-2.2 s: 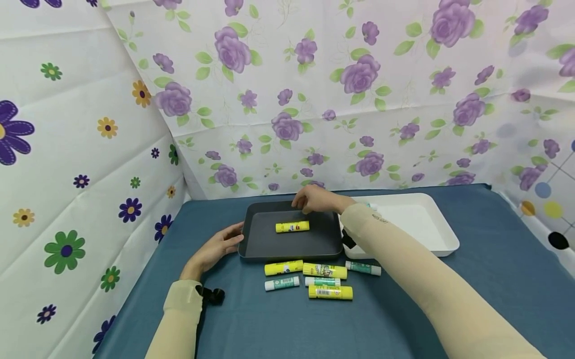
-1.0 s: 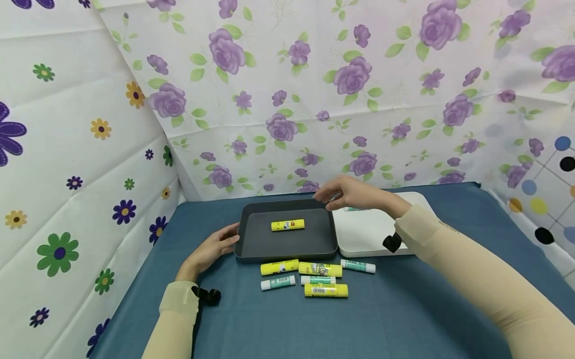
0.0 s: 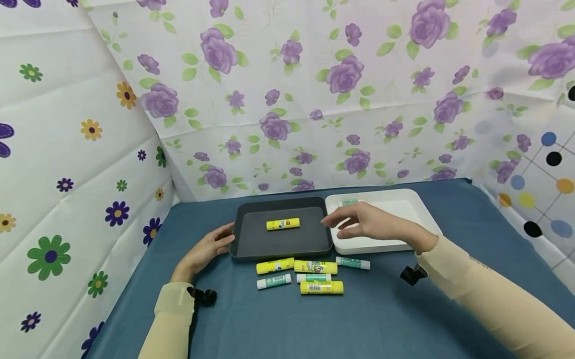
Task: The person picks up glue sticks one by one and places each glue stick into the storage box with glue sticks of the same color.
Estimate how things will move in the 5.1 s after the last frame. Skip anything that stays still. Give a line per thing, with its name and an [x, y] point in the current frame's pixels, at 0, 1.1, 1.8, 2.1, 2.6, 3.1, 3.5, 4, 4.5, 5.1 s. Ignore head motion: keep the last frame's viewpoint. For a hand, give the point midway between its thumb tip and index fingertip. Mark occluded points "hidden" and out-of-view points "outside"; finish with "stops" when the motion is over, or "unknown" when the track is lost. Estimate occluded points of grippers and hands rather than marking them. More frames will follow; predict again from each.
right hand: [325, 228] [328, 269] [324, 279] [323, 282] [322, 286] stops

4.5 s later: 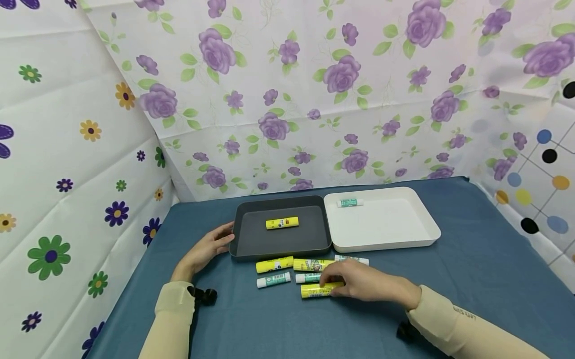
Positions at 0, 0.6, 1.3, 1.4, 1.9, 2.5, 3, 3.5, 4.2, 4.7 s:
yellow glue stick: [323, 290] [322, 288] [320, 269] [320, 266] [321, 258] [317, 247] [315, 242] [309, 232] [298, 215] [292, 206]
right hand: [320, 288] [320, 287] [320, 268] [320, 264] [321, 258] [317, 246] [315, 242] [311, 231] [299, 215] [291, 205]

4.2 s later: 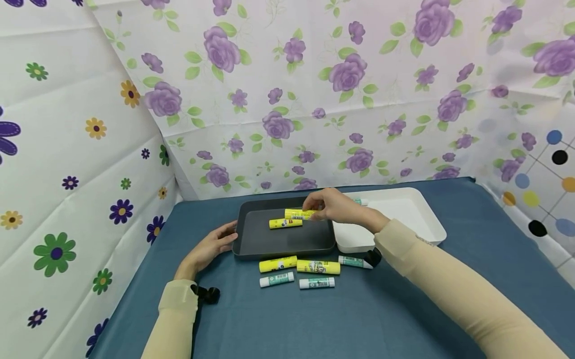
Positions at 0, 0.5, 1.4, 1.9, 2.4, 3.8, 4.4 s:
yellow glue stick: [302, 214] [296, 205] [292, 203] [292, 206] [292, 209] [292, 213] [294, 215]
right hand: [303, 215] [295, 205] [290, 203] [290, 205] [291, 208] [292, 211] [293, 205]

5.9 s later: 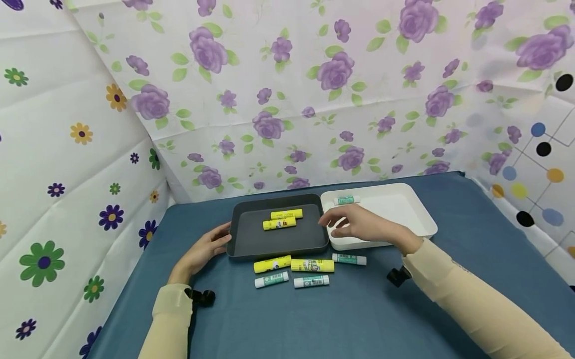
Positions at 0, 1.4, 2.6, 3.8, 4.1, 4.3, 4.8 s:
green and white glue stick: [312, 281] [312, 281] [312, 282] [315, 285] [316, 286] [319, 284] [322, 273]
right hand: [320, 227] [316, 272] [313, 282] [315, 284] [316, 283] [319, 279] [323, 269]

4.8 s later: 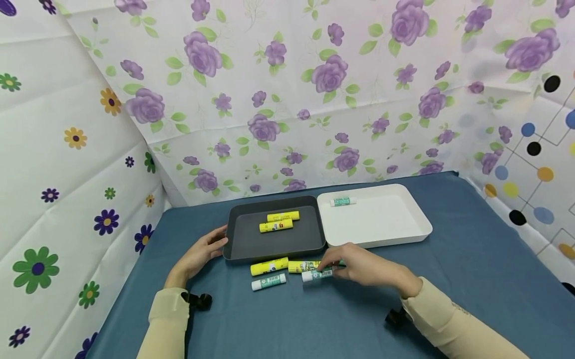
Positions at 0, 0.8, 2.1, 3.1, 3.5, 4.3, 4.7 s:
green and white glue stick: [319, 274] [329, 251] [361, 201] [366, 192] [367, 198] stops
right hand: [320, 270] [331, 249] [364, 199] [368, 189] [370, 195] stops

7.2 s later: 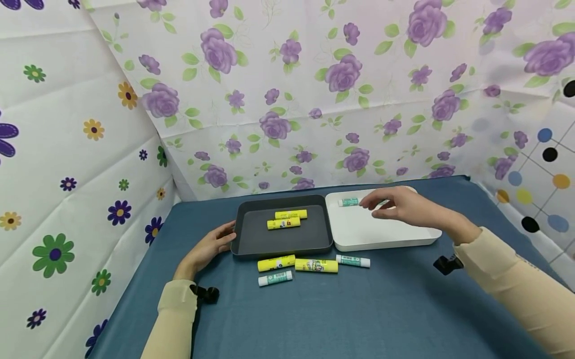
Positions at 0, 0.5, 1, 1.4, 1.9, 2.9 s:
right hand: [360, 209] [359, 225] [357, 239] [355, 252] [356, 259] [347, 260]

